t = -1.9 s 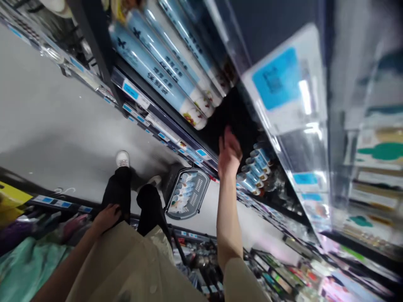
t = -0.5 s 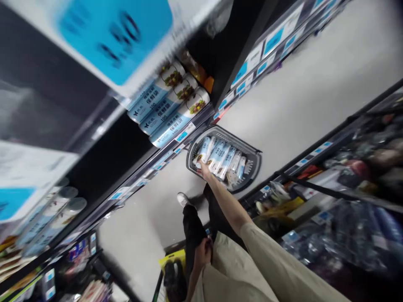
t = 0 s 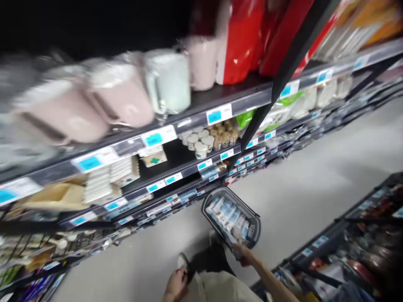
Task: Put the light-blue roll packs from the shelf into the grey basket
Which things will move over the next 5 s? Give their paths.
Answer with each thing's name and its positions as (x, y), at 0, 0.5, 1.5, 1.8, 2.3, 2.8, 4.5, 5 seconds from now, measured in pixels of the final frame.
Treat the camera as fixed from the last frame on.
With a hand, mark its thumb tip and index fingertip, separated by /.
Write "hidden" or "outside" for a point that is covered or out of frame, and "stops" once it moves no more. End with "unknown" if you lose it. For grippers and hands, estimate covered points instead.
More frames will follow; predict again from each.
light-blue roll pack of food bags: (199, 223) (142, 294) outside outside outside outside outside outside

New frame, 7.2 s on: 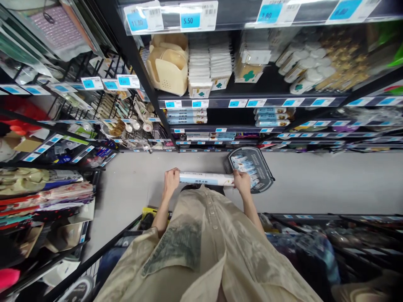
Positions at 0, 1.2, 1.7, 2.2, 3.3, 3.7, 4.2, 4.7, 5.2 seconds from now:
light-blue roll pack of food bags: (207, 179) (210, 175) (209, 171) (208, 173) (203, 168) (199, 171) (201, 171) (197, 177) (192, 173)
left hand: (176, 170)/(182, 174) (180, 165)/(183, 173) (177, 162)/(180, 173) unknown
right hand: (233, 167)/(231, 177) (240, 171)/(241, 179) (234, 170)/(233, 164) (241, 164)/(235, 174) (229, 173)/(230, 165) (227, 166)/(225, 166) (227, 168)/(228, 168) (215, 181)/(215, 176) (213, 173)/(208, 164)

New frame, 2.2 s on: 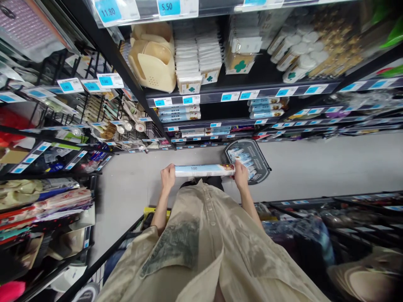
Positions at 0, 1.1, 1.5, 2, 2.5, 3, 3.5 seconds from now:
light-blue roll pack of food bags: (205, 170) (199, 166) (196, 169) (198, 170) (194, 175) (189, 172) (186, 118)
right hand: (237, 160)/(232, 170) (226, 170)/(226, 161) (224, 163)/(222, 162) (224, 164)/(224, 164) (212, 179)/(212, 173) (209, 170)/(205, 161) (205, 123)/(206, 118)

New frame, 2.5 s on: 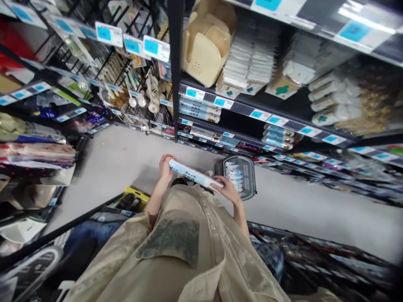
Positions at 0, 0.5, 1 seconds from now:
light-blue roll pack of food bags: (195, 175) (191, 171) (205, 116)
left hand: (172, 157)/(170, 156) (165, 167)/(164, 167) (191, 178)/(191, 179)
right hand: (212, 185)/(212, 179) (212, 176)/(209, 165) (223, 129)/(224, 124)

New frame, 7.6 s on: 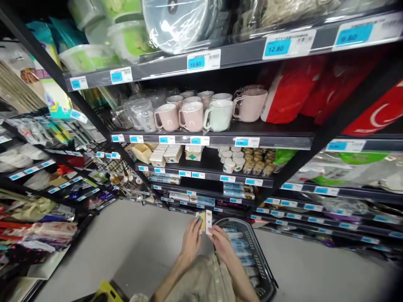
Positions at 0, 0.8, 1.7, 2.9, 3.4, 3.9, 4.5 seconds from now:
small pack with green clover label: (204, 222) (212, 241) (206, 240) (211, 237) (207, 236) stops
left hand: (199, 233)/(203, 221) (203, 240)/(203, 251) (209, 262)/(217, 252) (210, 250)/(206, 227) (207, 254)/(200, 225) (209, 254)/(194, 211) (208, 254)/(205, 225)

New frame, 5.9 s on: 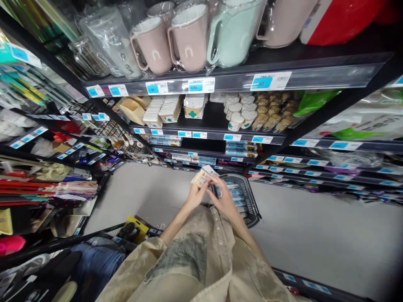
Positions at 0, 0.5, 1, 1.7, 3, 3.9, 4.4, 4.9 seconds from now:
small pack with green clover label: (204, 178) (214, 187) (218, 185) (204, 177) (206, 163) (195, 116) stops
left hand: (209, 184)/(210, 177) (218, 196)/(219, 193) (219, 196)/(215, 184) (209, 184)/(205, 180) (198, 176)/(201, 179) (189, 120)/(197, 112) (189, 119)/(198, 110) (187, 118)/(196, 113)
right hand: (209, 190)/(213, 176) (226, 179)/(223, 181) (231, 179)/(228, 180) (221, 180)/(220, 177) (211, 165)/(216, 162) (201, 117)/(202, 114) (201, 116)/(203, 112) (201, 119)/(203, 111)

